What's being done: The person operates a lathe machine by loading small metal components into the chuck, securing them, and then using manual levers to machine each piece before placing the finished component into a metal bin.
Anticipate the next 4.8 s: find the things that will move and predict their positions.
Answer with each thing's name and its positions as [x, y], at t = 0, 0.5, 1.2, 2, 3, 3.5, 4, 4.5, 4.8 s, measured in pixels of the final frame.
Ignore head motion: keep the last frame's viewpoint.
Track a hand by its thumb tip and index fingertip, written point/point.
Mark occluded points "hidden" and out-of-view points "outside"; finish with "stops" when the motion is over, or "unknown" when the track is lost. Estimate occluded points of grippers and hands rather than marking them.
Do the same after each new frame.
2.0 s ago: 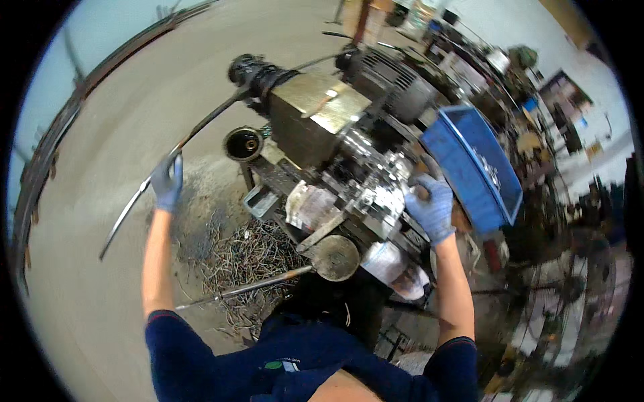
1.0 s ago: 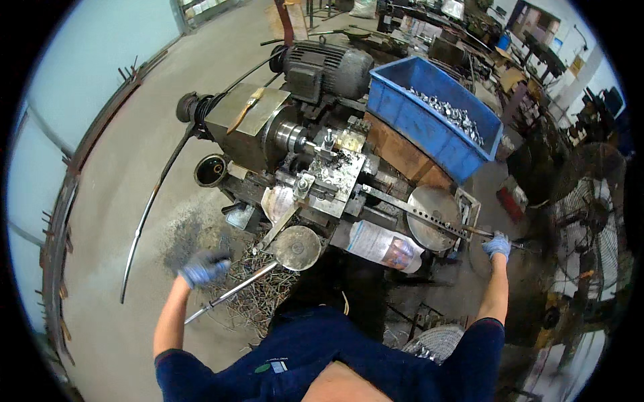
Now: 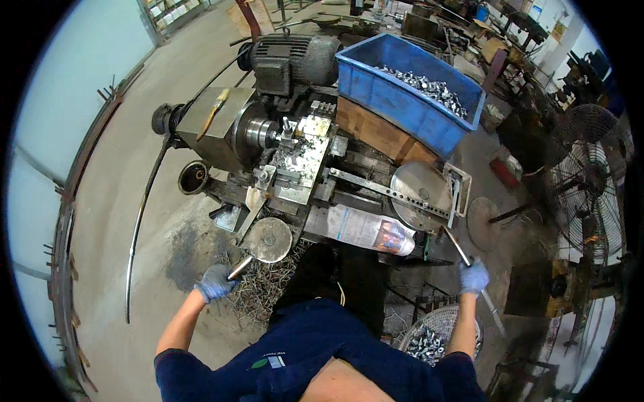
long bent metal clamping lever: [142, 207] [142, 207] [142, 207] [159, 215] [152, 202] [149, 198] [167, 196] hidden hidden
steel feed lever with large disc and perforated link: [447, 231] [456, 201] [463, 201] stops
small shiny metal component: hidden hidden hidden hidden hidden [438, 328] [391, 246] [372, 225] [380, 237]
left hand: [237, 282]/[235, 279] [227, 257]/[234, 258] [232, 217]/[227, 217] [169, 239]/[159, 239] [156, 216]/[153, 225] [152, 220]/[151, 223] [227, 190]/[235, 181] [358, 215]/[375, 214] [371, 245]/[381, 243]
right hand: [461, 263]/[472, 261] [458, 215]/[476, 199] [443, 265]/[451, 265] [267, 156]/[274, 139] [445, 331]/[448, 333] [439, 325]/[444, 332] [399, 276]/[404, 259] [345, 277]/[367, 268] [339, 290]/[365, 279]

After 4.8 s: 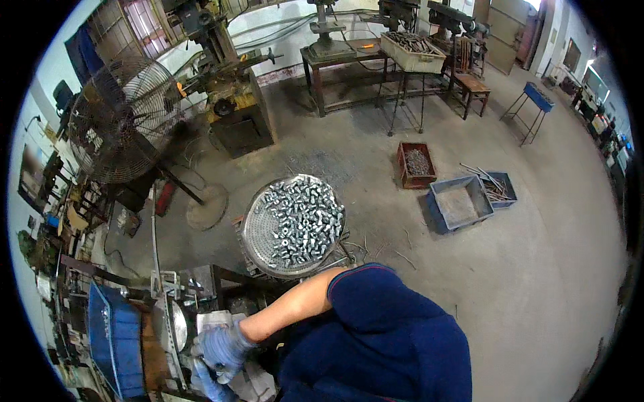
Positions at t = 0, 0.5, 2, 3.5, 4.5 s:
steel feed lever with large disc and perforated link: [159, 276] [159, 276] [159, 276] [173, 271] [195, 280]
lathe tool carriage: outside outside outside [211, 395] outside
small shiny metal component: [197, 352] [203, 378] outside stops
left hand: [196, 363]/[197, 352] [204, 377]/[203, 370] outside outside outside
right hand: [226, 380]/[215, 362] [217, 388]/[221, 376] outside [173, 259]/[164, 250] [207, 262]/[205, 251]

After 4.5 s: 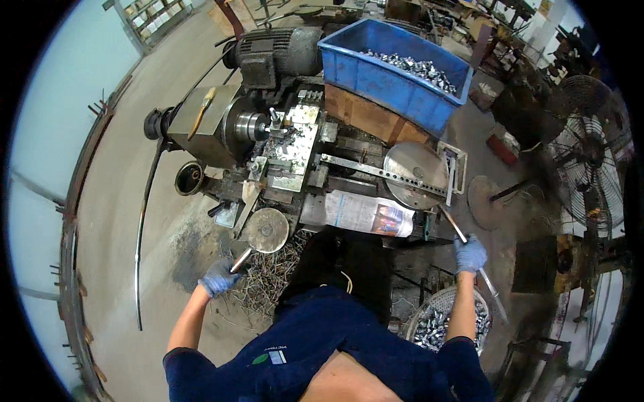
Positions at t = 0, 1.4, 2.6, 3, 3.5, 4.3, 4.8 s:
long bent metal clamping lever: [143, 211] [143, 211] [154, 217] [155, 208] [155, 204] [154, 199] [156, 210]
steel feed lever with large disc and perforated link: [445, 214] [457, 177] stops
small shiny metal component: hidden hidden hidden hidden hidden [458, 303] [373, 193]
left hand: [241, 275]/[240, 269] [223, 208]/[216, 208] [164, 246]/[160, 251] [165, 232]/[164, 235] [157, 225]/[157, 226] [155, 221]/[154, 225] [164, 233]/[162, 231]
right hand: [457, 238]/[468, 238] [425, 265]/[434, 266] [256, 151]/[260, 133] [280, 103]/[316, 104] [469, 200]/[480, 192] [456, 301]/[456, 300] [379, 204]/[375, 202]

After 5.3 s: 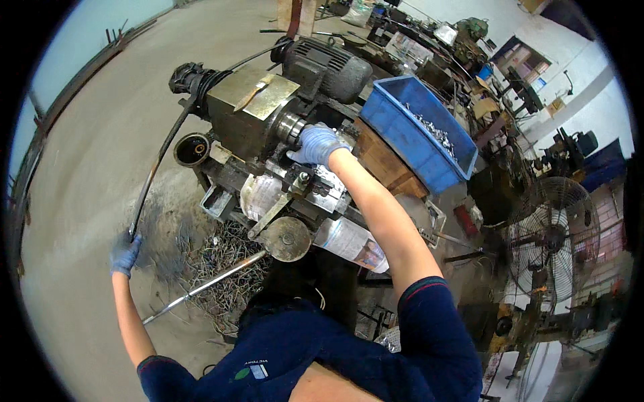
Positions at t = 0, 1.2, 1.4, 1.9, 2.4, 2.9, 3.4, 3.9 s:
long bent metal clamping lever: [144, 193] [122, 163] [129, 160] [134, 167] stops
steel cross-slide lever with round disc: [221, 276] [221, 276] [221, 276] [221, 276] [221, 276] [229, 265] [226, 263] [227, 268]
steel feed lever with large disc and perforated link: [441, 236] [441, 236] [441, 236] [441, 236] [434, 237] [418, 260] [413, 260] [431, 234]
lathe tool carriage: [324, 181] [324, 181] [324, 181] [324, 181] [316, 169] [315, 166] [310, 165] [308, 169]
left hand: [138, 236]/[131, 231] [103, 187]/[102, 182] [123, 177]/[121, 169] [203, 198]/[200, 194] [209, 259]/[208, 248] [225, 275]/[223, 269] [219, 274]/[221, 267] [226, 282]/[220, 273]
right hand: [291, 156]/[306, 144] [289, 123]/[306, 127] [324, 134]/[333, 134] [429, 243]/[432, 246] [446, 248]/[456, 243] [427, 292]/[434, 298] [422, 290]/[432, 292] [441, 237]/[455, 230]

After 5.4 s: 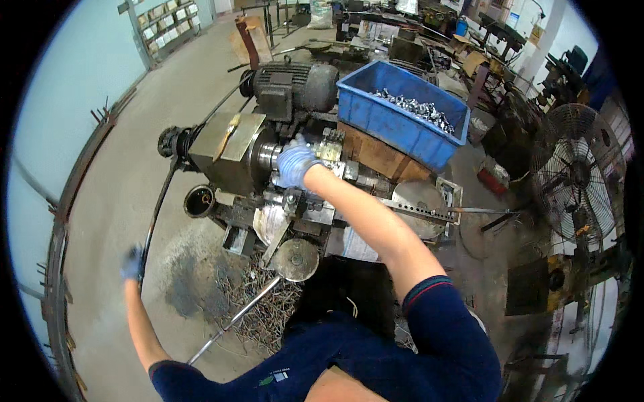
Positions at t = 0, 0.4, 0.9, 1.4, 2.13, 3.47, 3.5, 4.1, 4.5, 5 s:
long bent metal clamping lever: [149, 236] [167, 241] [168, 231] [164, 224] [167, 232] [144, 247] [140, 246] [151, 234] stops
small shiny metal component: hidden hidden hidden hidden [447, 320] [290, 158] [290, 159] stops
left hand: [141, 247]/[140, 250] [174, 273]/[165, 273] [171, 256]/[171, 255] [162, 252]/[162, 255] [166, 253]/[166, 257] [143, 267]/[141, 264] [136, 265]/[135, 262] [219, 244]/[214, 239] [224, 241]/[221, 239] [245, 304]/[244, 295]
right hand: [279, 182]/[287, 165] [277, 180]/[286, 166] [400, 146]/[407, 128] [454, 322]/[458, 325] [440, 319]/[446, 317] [271, 153]/[287, 156] [270, 152]/[286, 156] [369, 180]/[377, 172] [463, 223]/[468, 222] [480, 233]/[489, 226]

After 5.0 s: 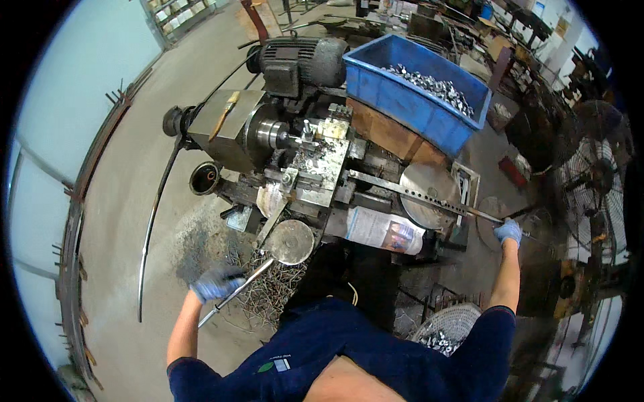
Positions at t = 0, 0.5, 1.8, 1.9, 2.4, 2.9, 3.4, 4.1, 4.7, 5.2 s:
long bent metal clamping lever: [153, 211] [153, 211] [153, 211] [153, 211] [153, 211] [172, 207] [173, 204] [172, 194] [171, 206] [173, 220]
steel feed lever with large disc and perforated link: [472, 211] [457, 233] [474, 197] stops
small shiny metal component: hidden hidden hidden hidden hidden hidden hidden [432, 325] [454, 273] [295, 134]
left hand: [242, 282]/[242, 272] [251, 283]/[251, 275] [233, 217]/[228, 211] [238, 215]/[231, 213] [232, 219]/[228, 219] [178, 241]/[170, 239] [177, 229]/[176, 231] [170, 221]/[168, 224] [176, 229]/[175, 230] [178, 256]/[175, 255]
right hand: [496, 228]/[506, 221] [474, 277]/[481, 283] [448, 263]/[460, 262] [446, 270]/[455, 270] [418, 183]/[425, 176] [285, 160]/[291, 141] [357, 104]/[379, 106] [432, 322]/[439, 324] [449, 281]/[454, 278] [292, 157]/[302, 139]

